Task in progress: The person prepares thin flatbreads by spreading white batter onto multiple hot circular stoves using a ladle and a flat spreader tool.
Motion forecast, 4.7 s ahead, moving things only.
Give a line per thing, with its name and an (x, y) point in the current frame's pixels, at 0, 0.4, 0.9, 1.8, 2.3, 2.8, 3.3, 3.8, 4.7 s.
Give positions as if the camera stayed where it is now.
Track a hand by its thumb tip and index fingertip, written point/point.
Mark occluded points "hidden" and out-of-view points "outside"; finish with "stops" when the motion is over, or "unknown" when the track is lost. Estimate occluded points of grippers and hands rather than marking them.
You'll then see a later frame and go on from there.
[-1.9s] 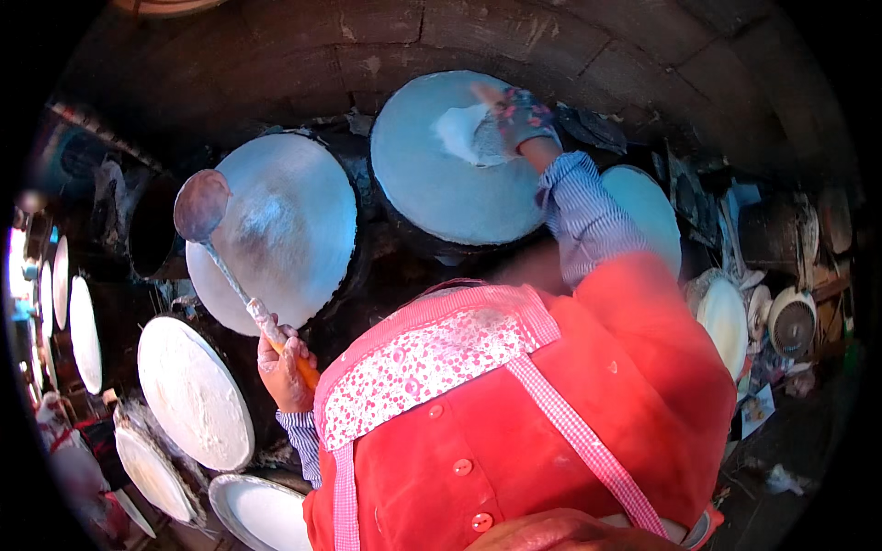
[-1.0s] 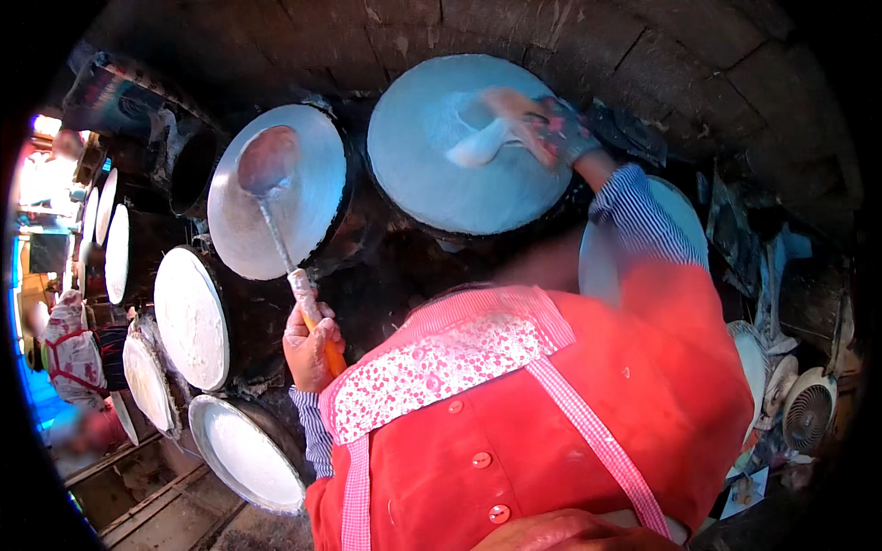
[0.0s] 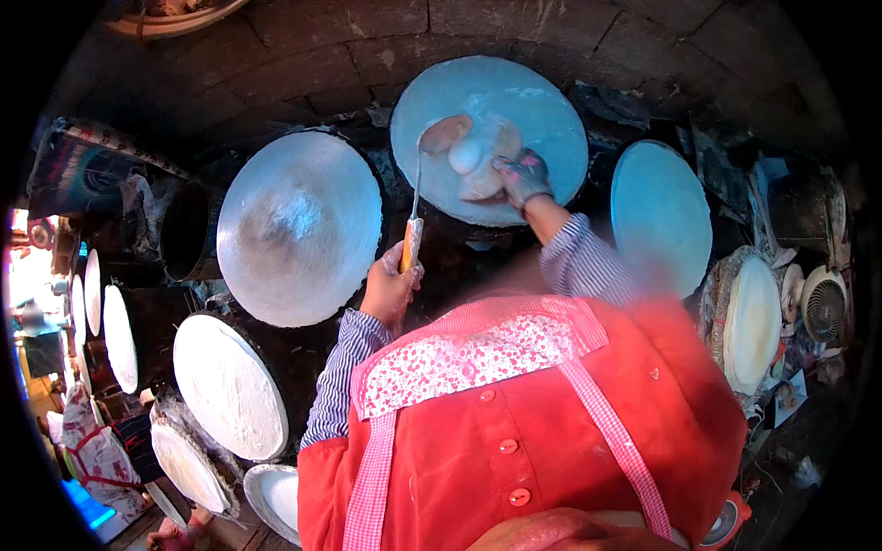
metal ladle with orange handle: (416, 207) (399, 189) (380, 301) (347, 491) (341, 518) outside outside outside (302, 549)
half-moon wooden spreader: (493, 163) (439, 52) (455, 104) (292, 410) (313, 489) outside outside (246, 494) (278, 439)
left hand: (421, 268)/(416, 242) (413, 239)/(421, 227) (398, 367)/(408, 328) (367, 499)/(369, 500) (354, 524)/(355, 516) outside outside outside outside/(312, 546)
right hand: (496, 160)/(510, 152) (470, 74)/(474, 52) (469, 108)/(468, 93) (307, 393)/(286, 402) (297, 485)/(294, 482) outside outside (241, 487)/(231, 482) (280, 432)/(270, 425)

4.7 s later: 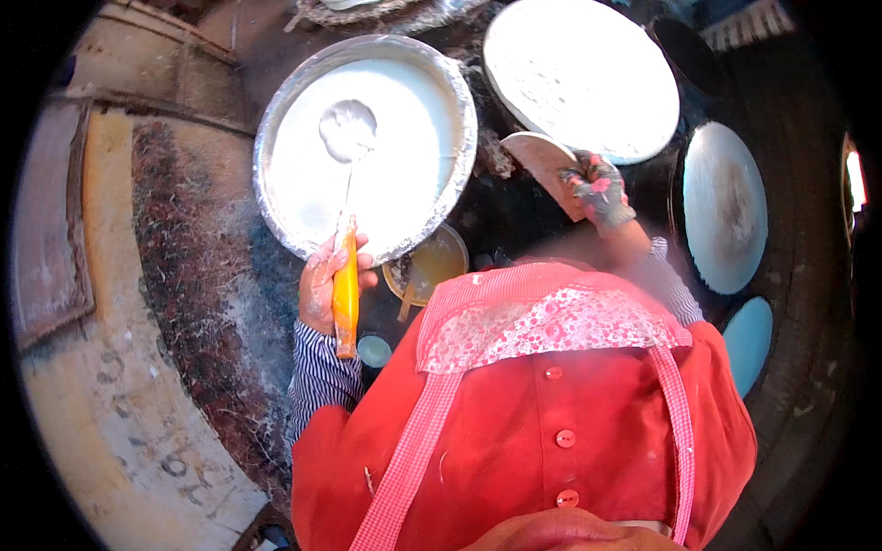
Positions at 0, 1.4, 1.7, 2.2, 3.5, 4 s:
metal ladle with orange handle: (346, 209) (729, 65) (747, 47) (736, 52) (716, 44) (692, 32)
half-moon wooden spreader: (546, 168) (780, 144) (800, 106) (772, 126) (751, 91) (736, 78)
left hand: (345, 246)/(354, 225) (704, 73)/(718, 64) (721, 57)/(738, 47) (705, 43)/(721, 44) (693, 54)/(708, 42) (671, 46)/(685, 32)
right hand: (568, 178)/(569, 160) (788, 162)/(786, 155) (806, 117)/(803, 116) (780, 128)/(782, 135) (758, 87)/(762, 97) (748, 74)/(750, 80)

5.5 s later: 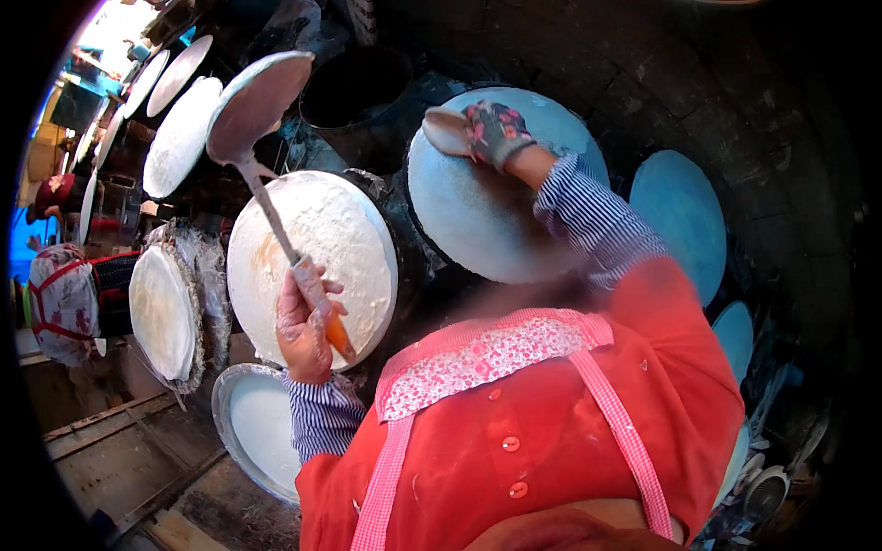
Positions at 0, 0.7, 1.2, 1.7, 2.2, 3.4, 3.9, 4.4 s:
metal ladle with orange handle: (276, 225) (232, 364) (266, 445) (302, 478) (327, 476) (328, 458) (337, 458) (340, 457)
half-moon wooden spreader: (451, 131) (478, 104) (458, 222) (426, 199) (503, 221) (528, 277) (565, 249) (590, 225)
left hand: (326, 305)/(300, 262) (294, 389)/(261, 367) (307, 450)/(279, 438) (332, 475)/(316, 467) (345, 470)/(337, 463) (337, 457)/(333, 447) (343, 457)/(341, 449) (346, 454)/(344, 445)
right hand: (469, 132)/(471, 123) (493, 119)/(496, 109) (496, 208)/(482, 200) (454, 183)/(444, 176) (527, 195)/(508, 186) (551, 283)/(554, 270) (591, 253)/(596, 239) (614, 220)/(611, 197)

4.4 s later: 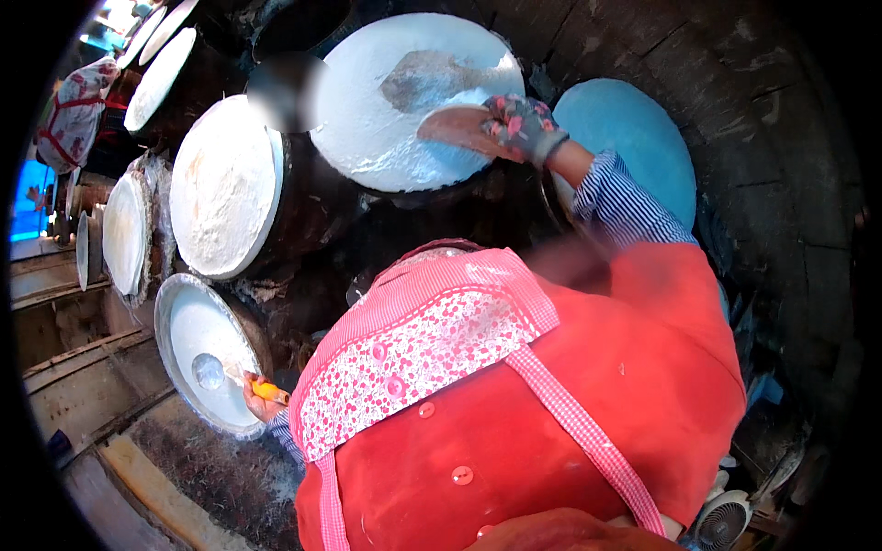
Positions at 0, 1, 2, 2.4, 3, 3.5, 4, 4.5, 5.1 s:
metal ladle with orange handle: (238, 382) (235, 402) (146, 268) (166, 259) (201, 261) (257, 233) (323, 164) (293, 162) (312, 169)
half-moon wooden spreader: (460, 128) (507, 35) (456, 74) (426, 73) (369, 53) (406, 107) (432, 103) (400, 97) (389, 94)
left hand: (244, 379)/(246, 372) (243, 396)/(245, 392) (169, 295)/(166, 279) (187, 292)/(182, 271) (235, 312)/(218, 276) (289, 289)/(269, 250) (339, 221)/(324, 178) (297, 215)/(298, 173) (316, 215)/(318, 183)
right hand: (484, 120)/(486, 103) (510, 28)/(517, 21) (441, 63)/(459, 65) (420, 63)/(433, 65) (388, 54)/(389, 43) (433, 92)/(415, 88) (437, 110)/(442, 101) (424, 99)/(435, 87) (389, 90)/(407, 87)

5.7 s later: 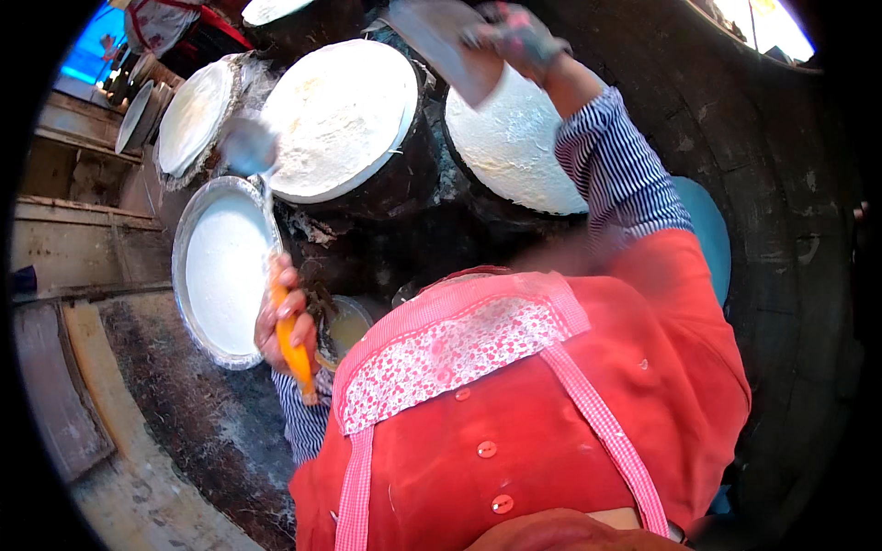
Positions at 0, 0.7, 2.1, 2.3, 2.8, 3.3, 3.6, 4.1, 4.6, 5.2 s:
metal ladle with orange handle: (274, 248) (268, 326) (274, 317) (267, 318) (271, 340) (276, 347) (280, 351) (287, 360) hidden hidden
half-moon wooden spreader: (445, 47) (405, 166) (297, 315) (292, 319) (299, 324) (315, 346) (321, 343) (319, 340) hidden hidden
thin round flatbread: (339, 120) (339, 120) (321, 121) (303, 123) (469, 211) (712, 504) (658, 548) outside stops
thin round flatbread: (785, 290) (785, 290) (785, 290) (785, 290) (785, 290) (785, 290) (785, 290) (785, 290) (729, 457) (738, 458)
left hand: (266, 316)/(275, 266) (262, 333)/(270, 321) (279, 335)/(289, 335) (274, 338)/(285, 337) (317, 315)/(329, 316) (428, 322)/(436, 327) (443, 316)/(450, 322) (402, 316)/(412, 323) unknown
right hand: (457, 44)/(463, 28) (434, 184)/(433, 170) (293, 129)/(273, 109) (279, 139)/(274, 138) (585, 272)/(606, 236) outside outside (658, 473)/(673, 472) (681, 406)/(690, 400) (692, 415)/(699, 407)

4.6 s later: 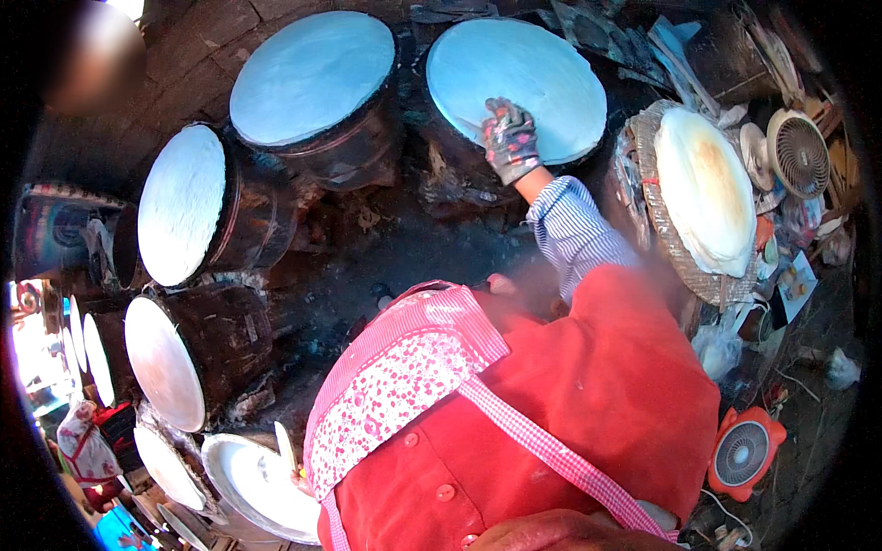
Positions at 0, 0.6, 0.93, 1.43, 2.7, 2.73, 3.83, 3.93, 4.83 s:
metal ladle with orange handle: hidden hidden hidden hidden (299, 475) (297, 476) (294, 478) (297, 471) (305, 507)
half-moon wooden spreader: hidden hidden hidden hidden (285, 472) (284, 473) (243, 342) (249, 345) (259, 477)
thin round flatbread: (515, 90) (518, 79) (634, 49) (699, 185) hidden hidden hidden hidden hidden
right hand: (490, 129)/(490, 116) (510, 117)/(506, 105) (692, 49)/(704, 55) (721, 242)/(725, 249) (288, 456)/(283, 458) (287, 456)/(282, 459) (244, 337)/(237, 331) (247, 338)/(239, 333) (242, 473)/(242, 472)

